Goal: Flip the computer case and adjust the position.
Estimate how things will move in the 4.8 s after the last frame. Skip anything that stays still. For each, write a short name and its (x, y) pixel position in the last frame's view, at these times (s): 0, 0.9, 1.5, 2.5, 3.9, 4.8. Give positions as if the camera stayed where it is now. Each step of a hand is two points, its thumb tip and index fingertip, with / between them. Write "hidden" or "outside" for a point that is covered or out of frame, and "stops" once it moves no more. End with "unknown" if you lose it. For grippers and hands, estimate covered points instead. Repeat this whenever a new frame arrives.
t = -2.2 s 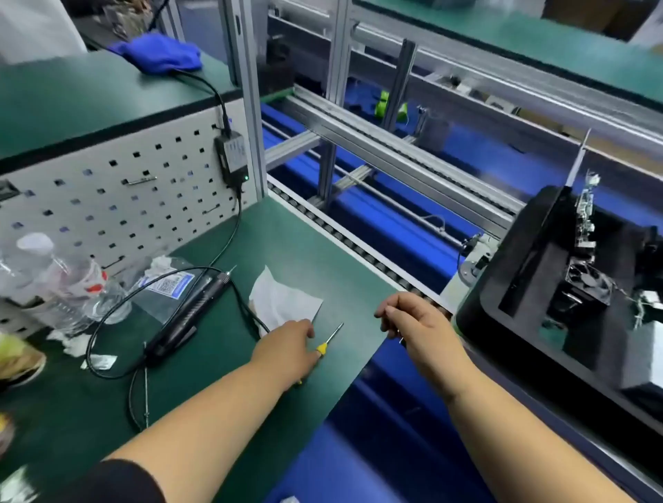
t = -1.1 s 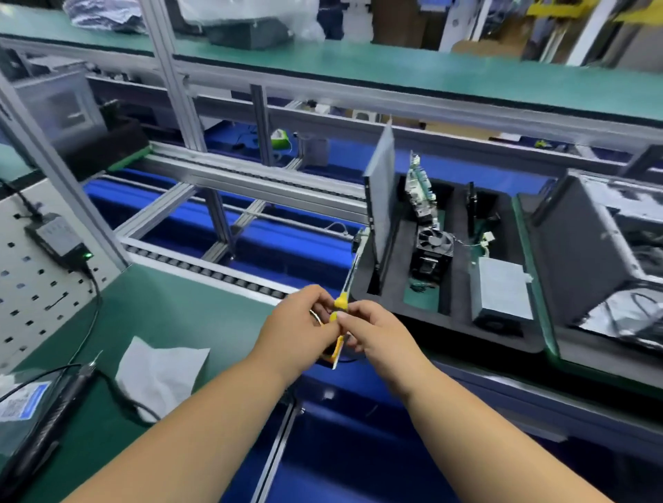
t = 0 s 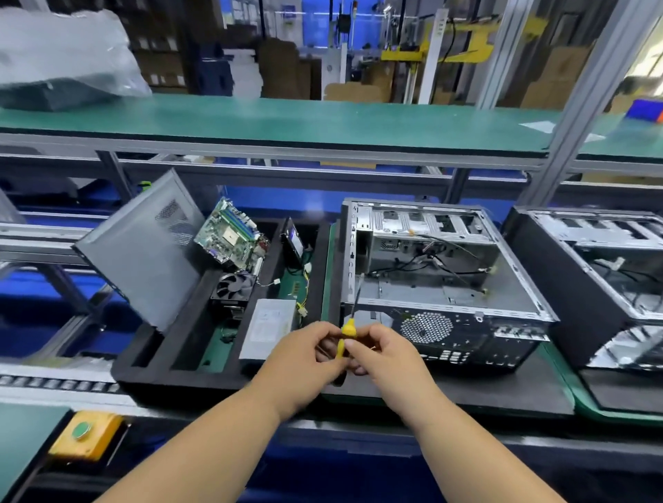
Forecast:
yellow and black screwdriver: (348, 329) (325, 336) (314, 340) stops
open metal computer case: (435, 285) (435, 285) (435, 285) (412, 303) (405, 290) (402, 279)
left hand: (352, 362)/(352, 341) (305, 344)/(311, 342) (330, 268)/(328, 270) (358, 277)/(351, 272) (330, 228)/(315, 215) (379, 271)/(339, 248)
right hand: (345, 341)/(343, 337) (345, 292)/(332, 286) (386, 273)/(376, 266) (482, 252)/(473, 232) (482, 257)/(478, 254) (479, 292)/(486, 264)

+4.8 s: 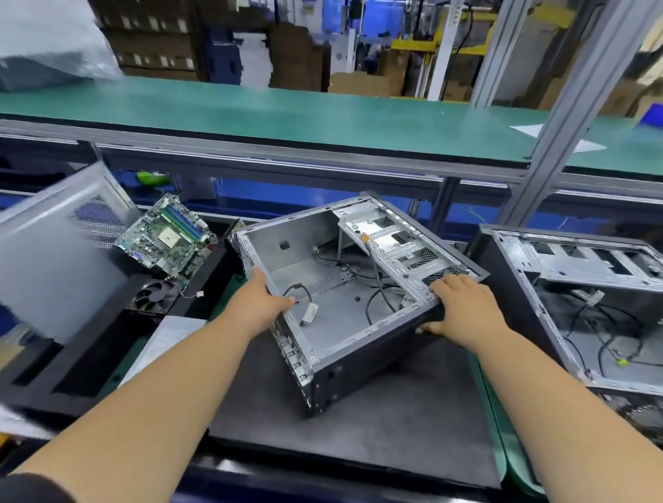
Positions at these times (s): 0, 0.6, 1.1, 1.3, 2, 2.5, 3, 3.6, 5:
open metal computer case: (352, 296) (333, 275) (308, 258) (297, 255) (310, 266) (359, 274) (365, 272) (371, 278) (340, 267)
left hand: (293, 296)/(255, 263) (280, 261)/(270, 229) (274, 247)/(268, 213) (271, 254)/(263, 216) (280, 260)/(264, 225) (308, 280)/(258, 246) (319, 296)/(265, 256) (304, 291)/(271, 247) (282, 250)/(279, 260)
right hand: (413, 329)/(430, 294) (377, 335)/(411, 312) (336, 324)/(382, 313) (315, 323)/(363, 315) (329, 274)/(361, 299) (420, 256)/(429, 244) (408, 247)/(427, 226) (410, 263)/(443, 247) (416, 261)/(422, 271)

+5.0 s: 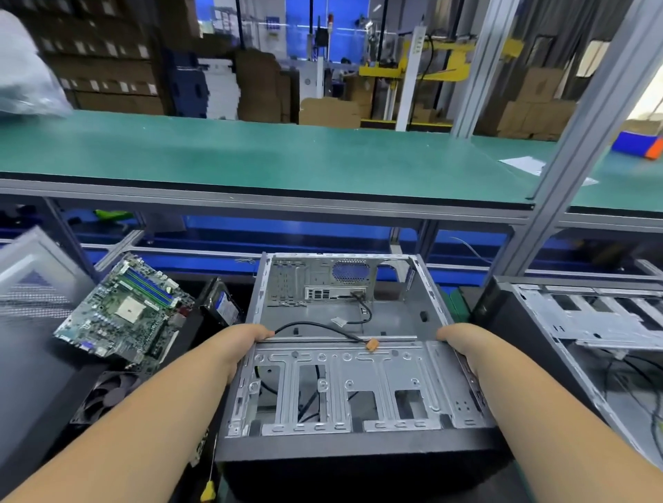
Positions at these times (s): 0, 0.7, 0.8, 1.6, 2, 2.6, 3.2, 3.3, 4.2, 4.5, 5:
open metal computer case: (354, 363) (374, 279) (374, 280) (374, 280) (369, 283) (378, 275) (368, 269) (366, 264) (357, 254) (363, 254) (373, 260)
left hand: (275, 335)/(271, 344) (286, 293)/(275, 269) (286, 294)/(274, 270) (288, 289)/(274, 265) (286, 294)/(267, 266) (288, 300)/(283, 282) (290, 305)/(280, 293) (288, 298)/(275, 299) (316, 295)/(284, 313) (322, 293)/(290, 310) (245, 381)/(245, 375)
right hand: (437, 336)/(441, 343) (460, 305)/(454, 297) (454, 302)/(454, 290) (371, 306)/(366, 298) (362, 309)/(380, 319) (390, 337)/(390, 320) (395, 333)/(376, 317) (392, 328)/(373, 311) (442, 337)/(451, 312) (444, 329)/(452, 310) (429, 358)/(434, 354)

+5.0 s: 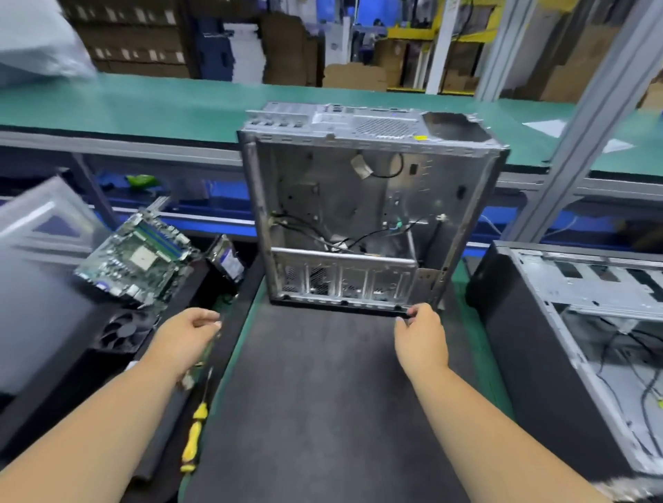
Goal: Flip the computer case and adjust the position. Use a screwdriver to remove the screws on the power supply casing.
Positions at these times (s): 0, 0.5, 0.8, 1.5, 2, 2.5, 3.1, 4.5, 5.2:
yellow and black screwdriver: (199, 419) (199, 419) (199, 419) (199, 419) (199, 419) (199, 419) hidden (184, 432) (273, 361)
grey power supply unit: hidden (112, 413) (124, 426) (96, 429) (66, 363) (165, 332) (330, 395) (339, 402) (339, 402)
left hand: (219, 327)/(220, 323) (203, 395)/(191, 379) (187, 396)/(175, 345) (122, 411)/(91, 376) (82, 336)/(46, 300) (153, 298)/(134, 266) (300, 369)/(302, 349) (202, 414)/(176, 407) (270, 354)/(264, 359)
right hand: (401, 318)/(407, 315) (287, 358)/(289, 355) (239, 386)/(232, 394) (176, 394)/(172, 388) (198, 365)/(187, 363) (292, 318)/(281, 335) (382, 386)/(381, 379) (349, 367)/(349, 341) (272, 399)/(285, 364)

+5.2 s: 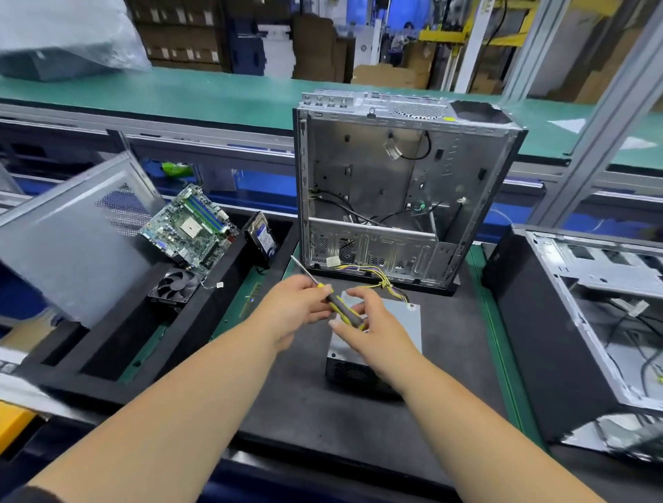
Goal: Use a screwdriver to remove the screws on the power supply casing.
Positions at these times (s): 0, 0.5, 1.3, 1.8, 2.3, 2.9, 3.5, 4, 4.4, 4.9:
yellow and black screwdriver: (329, 296) (400, 277) (343, 255) (347, 239) (357, 246) (361, 243) (352, 238) stops
left hand: (328, 288)/(323, 292) (349, 309)/(363, 293) (346, 298)/(352, 290) (355, 295)/(349, 290) (364, 291)/(352, 290) stops
right hand: (330, 321)/(341, 297) (417, 282)/(422, 282) (367, 258)/(376, 267) (346, 234)/(357, 244) (351, 243)/(357, 241) (354, 233)/(361, 232) (352, 232)/(354, 223) (352, 232)/(353, 222) (349, 234)/(357, 224) (351, 231)/(351, 222)

